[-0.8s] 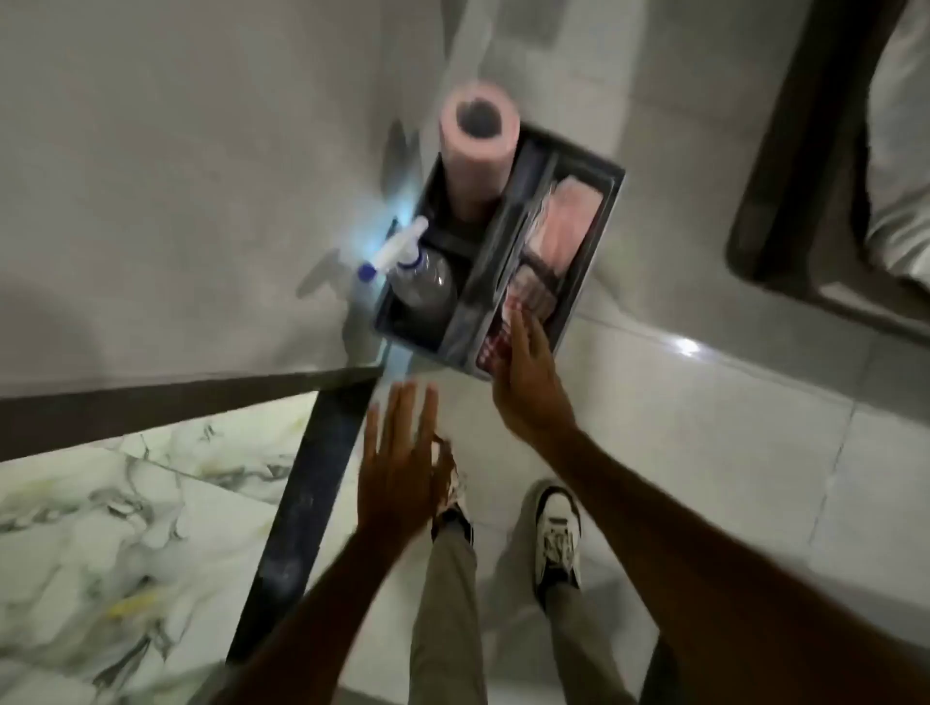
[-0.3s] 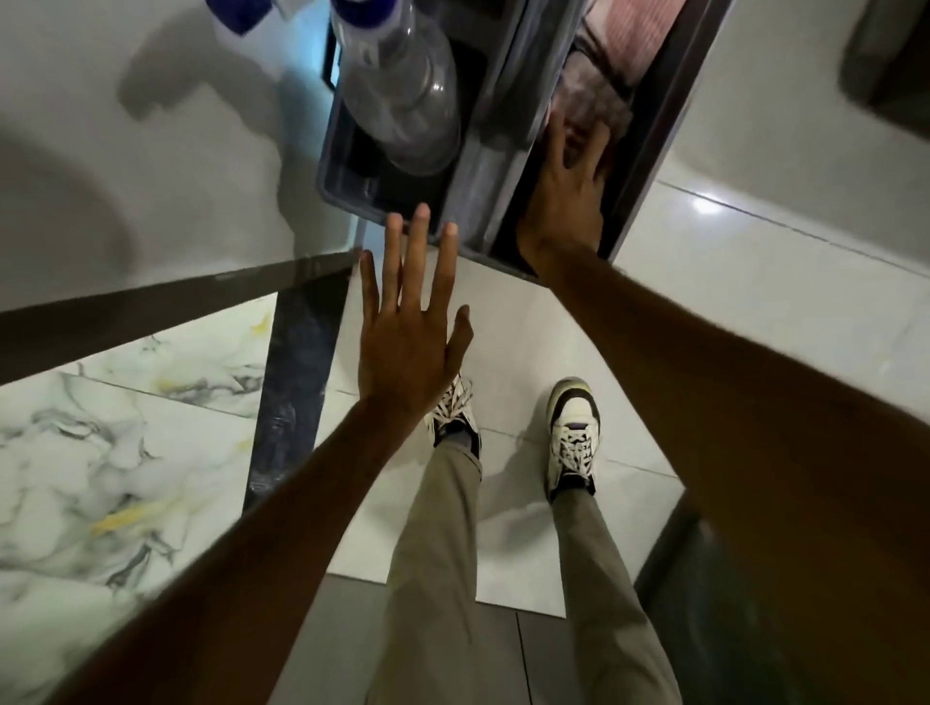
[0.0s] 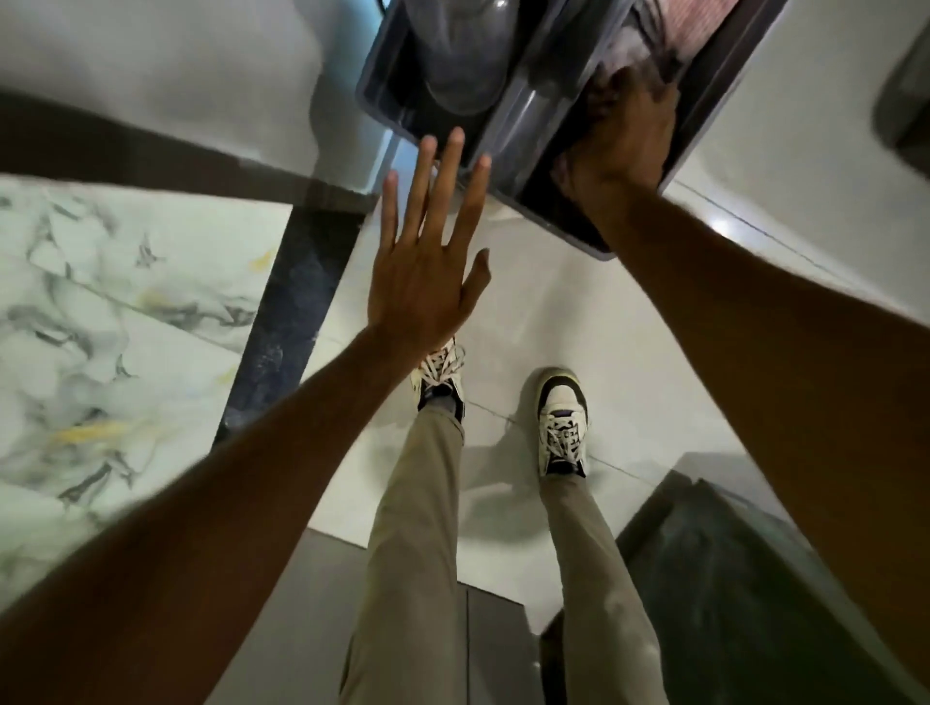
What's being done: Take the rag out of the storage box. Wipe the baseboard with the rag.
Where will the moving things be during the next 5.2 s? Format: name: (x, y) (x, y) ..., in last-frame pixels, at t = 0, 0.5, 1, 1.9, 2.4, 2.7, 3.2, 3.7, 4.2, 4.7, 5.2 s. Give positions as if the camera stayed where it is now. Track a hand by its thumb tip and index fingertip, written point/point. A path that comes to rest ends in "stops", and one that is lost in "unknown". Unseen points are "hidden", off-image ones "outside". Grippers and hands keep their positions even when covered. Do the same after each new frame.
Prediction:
pink and white checked rag: (618, 73) (432, 450) (281, 392) (310, 303) (318, 301) (265, 313) (269, 328) (283, 334) (274, 376) (277, 403) (251, 448)
left hand: (494, 238)/(472, 157) (410, 478)/(355, 429) (326, 461)/(303, 440) (363, 384)/(333, 366) (358, 383)/(331, 366) (351, 382)/(321, 369) (345, 384)/(316, 372) (336, 414)/(305, 411) (328, 415)/(303, 410) (324, 429)/(300, 425) (318, 456)/(292, 459)
right hand: (590, 116)/(627, 64) (498, 411)/(486, 374) (317, 354)/(308, 333) (348, 302)/(331, 282) (354, 298)/(343, 279) (286, 305)/(268, 278) (287, 318)/(271, 291) (300, 324)/(287, 296) (308, 360)/(285, 345) (315, 389)/(290, 376) (289, 431)/(261, 426)

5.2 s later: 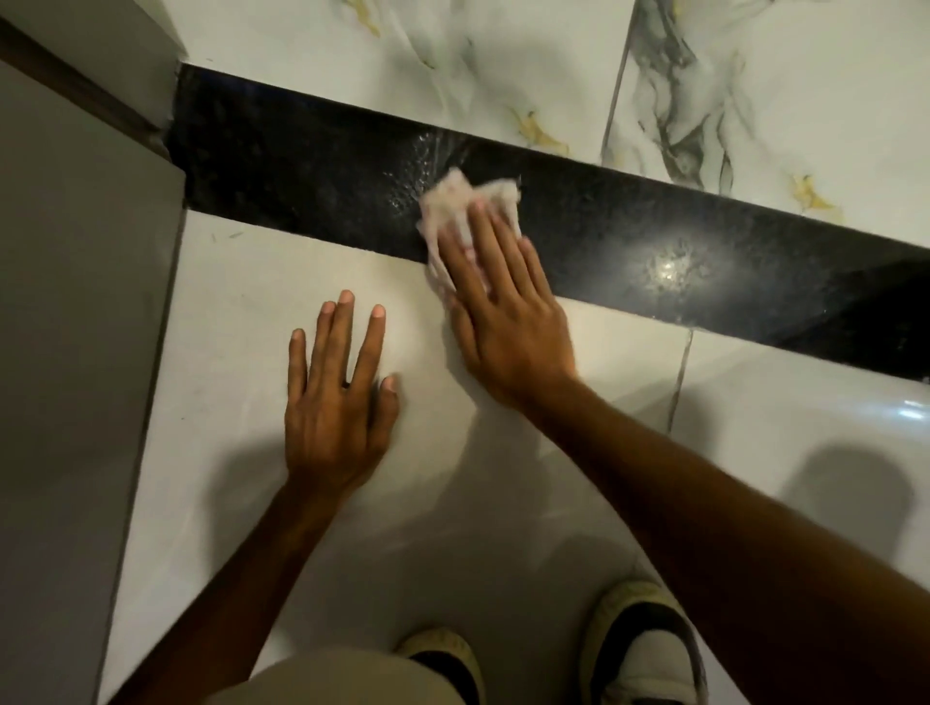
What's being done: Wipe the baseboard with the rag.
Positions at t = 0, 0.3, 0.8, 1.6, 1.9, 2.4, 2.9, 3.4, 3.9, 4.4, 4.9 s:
pink and white checked rag: (466, 221) (558, 196) (498, 211) (331, 97) (286, 209) (314, 203) (515, 259) (692, 263) (814, 269) (798, 302) (872, 431)
left hand: (386, 365)/(365, 303) (384, 361)/(355, 299) (376, 357)/(336, 296) (351, 346)/(289, 299) (347, 347)/(275, 305) (342, 349)/(273, 308) (412, 362)/(382, 300) (583, 353)/(577, 275) (625, 396)/(645, 319) (625, 397)/(648, 320) (622, 397)/(641, 322)
right hand: (455, 293)/(458, 225) (520, 237)/(547, 174) (479, 271)/(484, 206) (311, 148)/(323, 76) (304, 273)/(279, 214) (335, 267)/(307, 204) (499, 327)/(501, 262) (653, 322)/(679, 265) (760, 313)/(803, 263) (751, 354)/(791, 305) (819, 452)/(876, 426)

